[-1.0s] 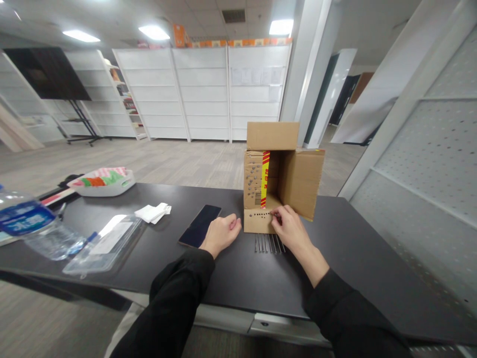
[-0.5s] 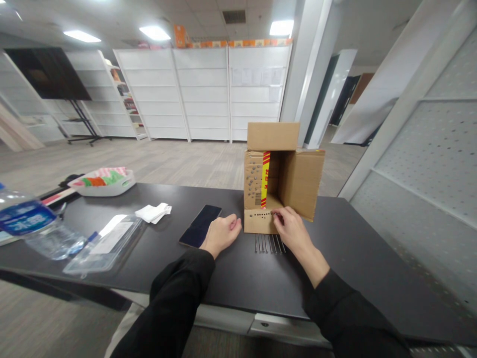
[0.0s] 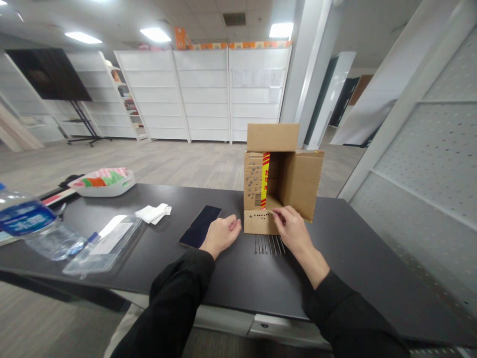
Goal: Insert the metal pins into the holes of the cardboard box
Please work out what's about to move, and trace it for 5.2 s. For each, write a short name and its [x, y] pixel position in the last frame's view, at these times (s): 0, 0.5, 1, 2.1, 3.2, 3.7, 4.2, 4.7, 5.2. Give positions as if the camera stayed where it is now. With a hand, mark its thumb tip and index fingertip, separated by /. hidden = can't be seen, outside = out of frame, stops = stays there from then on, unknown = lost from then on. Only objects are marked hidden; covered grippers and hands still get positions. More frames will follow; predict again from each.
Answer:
thin metal pin: [271, 211] [269, 212] [252, 239] [250, 241] hidden hidden hidden hidden hidden
right hand: [276, 214]/[272, 213] [276, 215]/[271, 213] [256, 245]/[248, 245] [253, 252]/[246, 254] [253, 252]/[247, 246] [254, 252]/[248, 245] [254, 252]/[248, 244] [253, 253]/[249, 245] [250, 253]/[248, 244]

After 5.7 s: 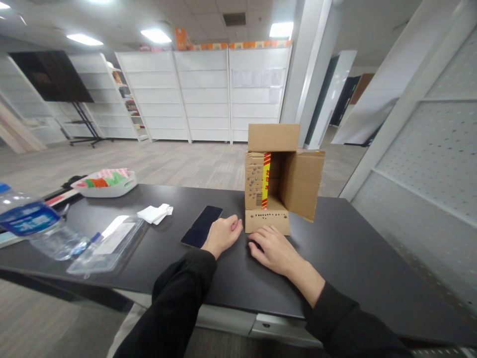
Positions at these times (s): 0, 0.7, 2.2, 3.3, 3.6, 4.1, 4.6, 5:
right hand: [251, 244]/[249, 242] [254, 228]/[253, 234] [262, 215]/[257, 212] [260, 220]/[254, 218] [259, 229]/[255, 227] [264, 244]/[256, 243] stops

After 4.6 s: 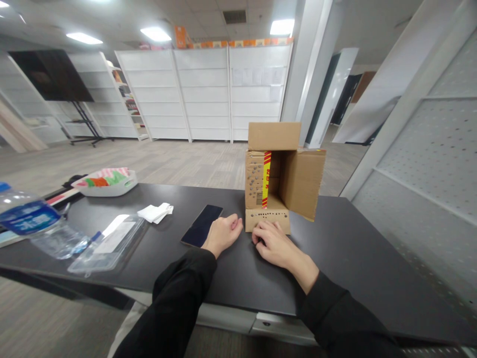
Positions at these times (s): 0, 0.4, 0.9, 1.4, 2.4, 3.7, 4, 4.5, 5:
thin metal pin: hidden hidden [258, 222] [262, 213] [262, 213] [259, 209] [256, 211] [259, 214] [260, 214]
right hand: [263, 242]/[257, 245] [261, 241]/[255, 244] [258, 224]/[257, 226] [264, 217]/[262, 215] [263, 216]/[260, 216] [262, 214]/[257, 213] [260, 215]/[256, 215] [263, 216]/[258, 215] [265, 216]/[260, 217]

